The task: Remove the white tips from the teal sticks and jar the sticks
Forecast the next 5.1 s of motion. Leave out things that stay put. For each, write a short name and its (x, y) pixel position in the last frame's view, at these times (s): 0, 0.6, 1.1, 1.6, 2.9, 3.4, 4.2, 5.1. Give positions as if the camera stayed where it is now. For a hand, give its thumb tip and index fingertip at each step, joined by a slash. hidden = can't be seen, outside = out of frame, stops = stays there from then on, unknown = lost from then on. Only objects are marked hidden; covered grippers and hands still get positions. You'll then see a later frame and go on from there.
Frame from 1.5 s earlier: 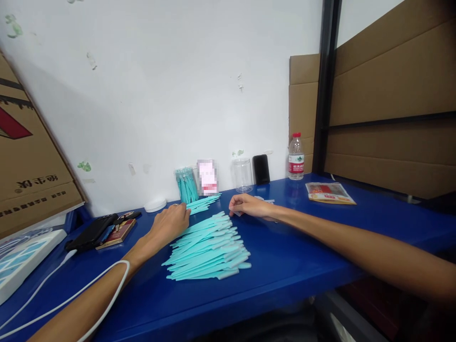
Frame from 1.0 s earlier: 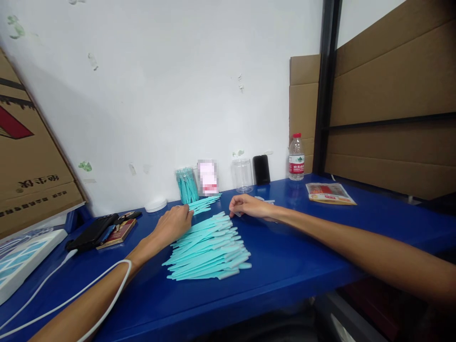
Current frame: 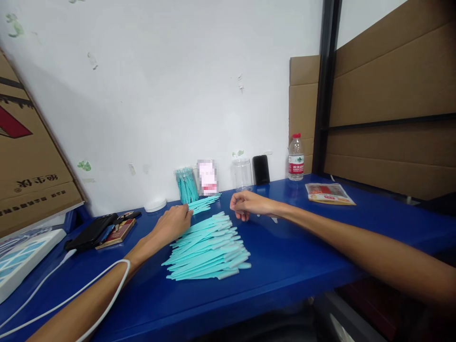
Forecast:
translucent white cap: (237, 208) (241, 222) (242, 226) (253, 240) (251, 239) (246, 235) (242, 226) (239, 222)
right hand: (233, 211)/(234, 211) (233, 221)/(237, 220) (233, 225)/(239, 224) (247, 240)/(250, 240) (244, 239)/(246, 239) (239, 233)/(243, 233) (234, 223)/(240, 223) (231, 219)/(235, 219)

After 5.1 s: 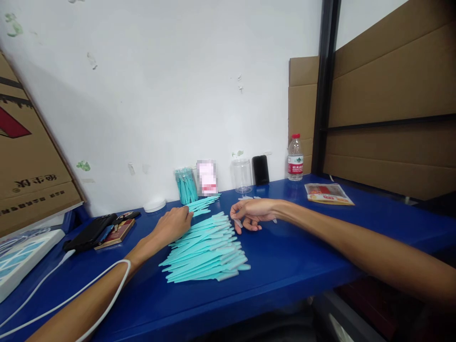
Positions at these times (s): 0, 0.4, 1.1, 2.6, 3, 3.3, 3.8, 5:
translucent white cap: (238, 222) (238, 219) (234, 214) (255, 239) (253, 237) (248, 244) (230, 197) (224, 200)
left hand: (193, 212)/(186, 221) (192, 212)/(186, 222) (192, 212)/(186, 222) (192, 212)/(186, 223) (192, 213)/(186, 222) (192, 212)/(186, 222) (196, 201)/(193, 211) (201, 205)/(197, 213)
right hand: (231, 219)/(235, 219) (231, 216)/(234, 215) (232, 214)/(232, 210) (251, 237)/(250, 239) (248, 233)/(246, 238) (245, 242)/(245, 245) (231, 201)/(231, 201) (228, 196)/(230, 198)

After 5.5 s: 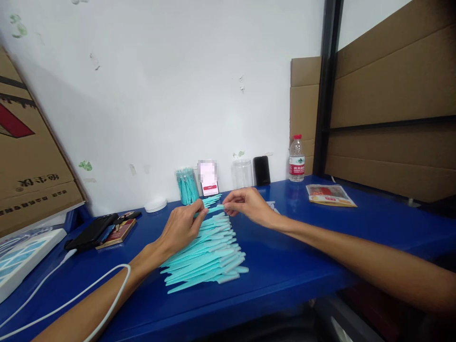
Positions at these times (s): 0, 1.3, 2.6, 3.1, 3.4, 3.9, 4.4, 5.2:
teal stick: hidden (193, 207) (195, 204) (198, 201) (198, 199) (200, 201) (202, 200) (205, 201)
translucent white cap: hidden (244, 199) (239, 194) (229, 211) (234, 212) (238, 205) (229, 202) (227, 201)
left hand: (207, 210)/(202, 218) (186, 216)/(189, 212) (189, 209)/(187, 212) (191, 205)/(190, 208) (190, 204)/(190, 207) (194, 204)/(192, 208) (197, 204)/(196, 208) (198, 204)/(197, 208)
right hand: (224, 206)/(224, 207) (248, 198)/(245, 192) (246, 196)/(244, 197) (237, 207)/(230, 200) (238, 212)/(236, 212) (241, 207)/(235, 207) (231, 198)/(235, 201) (234, 202)/(235, 201)

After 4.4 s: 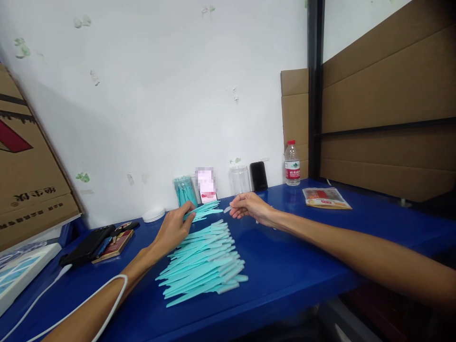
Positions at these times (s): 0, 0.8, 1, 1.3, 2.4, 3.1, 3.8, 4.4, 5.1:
teal stick: (201, 208) (204, 208) (203, 208) (204, 208) (186, 198) (201, 209) (208, 213) (211, 215) (207, 216)
translucent white cap: (227, 209) (226, 208) (226, 208) (226, 207) (224, 221) hidden hidden hidden hidden
translucent white cap: hidden hidden hidden hidden hidden (252, 209) (233, 205) (229, 210) (220, 213)
left hand: (196, 212)/(195, 216) (196, 212)/(195, 216) (196, 212)/(195, 216) (197, 212)/(196, 216) (185, 205)/(185, 208) (196, 213)/(197, 217) (201, 217)/(202, 219) stops
right hand: (230, 204)/(233, 208) (232, 209)/(233, 207) (232, 211)/(231, 207) (231, 211)/(229, 207) (223, 221)/(225, 223) (255, 209)/(253, 209) (232, 203)/(235, 208) (230, 211)/(231, 209) (225, 214)/(225, 213)

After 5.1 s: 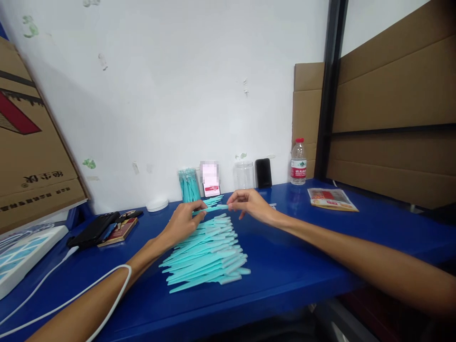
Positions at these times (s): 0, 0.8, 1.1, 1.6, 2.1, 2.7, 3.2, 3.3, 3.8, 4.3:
teal stick: hidden hidden hidden (196, 209) (196, 207) (213, 202) stops
translucent white cap: hidden hidden hidden (259, 201) (259, 201) (237, 198) (242, 202) (242, 203) (250, 216) (243, 215)
left hand: (206, 212)/(207, 215) (190, 212)/(193, 212) (188, 217)/(189, 218) (188, 213)/(189, 216) (188, 212)/(188, 214) (199, 206)/(202, 203) (201, 207)/(204, 205) stops
right hand: (229, 207)/(229, 207) (239, 198)/(239, 199) (260, 190)/(263, 190) (259, 201)/(262, 201) (262, 200)/(261, 201) (236, 197)/(237, 199) (239, 200)/(237, 197) (239, 200)/(238, 198) (253, 205)/(244, 206) (253, 216)/(248, 216)

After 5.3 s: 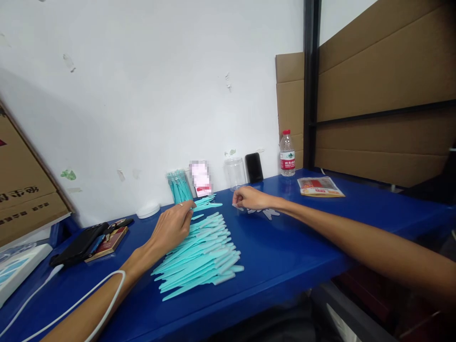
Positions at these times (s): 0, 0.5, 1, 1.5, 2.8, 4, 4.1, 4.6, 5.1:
teal stick: (207, 205) (207, 205) (207, 205) (206, 206) (205, 207) (197, 218) stops
translucent white cap: (237, 204) (227, 214) (231, 212) (223, 202) (218, 205) (210, 213) stops
teal stick: hidden hidden hidden hidden hidden hidden hidden (192, 216) (195, 206)
translucent white cap: hidden hidden hidden hidden hidden (262, 198) (262, 198) (261, 198) (231, 199)
left hand: (192, 211)/(196, 209) (191, 211)/(195, 209) (191, 211)/(195, 209) (191, 211)/(194, 209) (193, 210)/(197, 209) (182, 221)/(181, 222) (183, 221)/(182, 223) (185, 221)/(184, 223) (189, 212)/(189, 215)
right hand: (239, 206)/(235, 206) (234, 198)/(232, 198) (236, 213)/(235, 214) (227, 204)/(224, 203) (222, 206)/(223, 209) (247, 189)/(247, 190) (253, 191)/(253, 191) (263, 199)/(261, 201) (232, 195)/(231, 196)

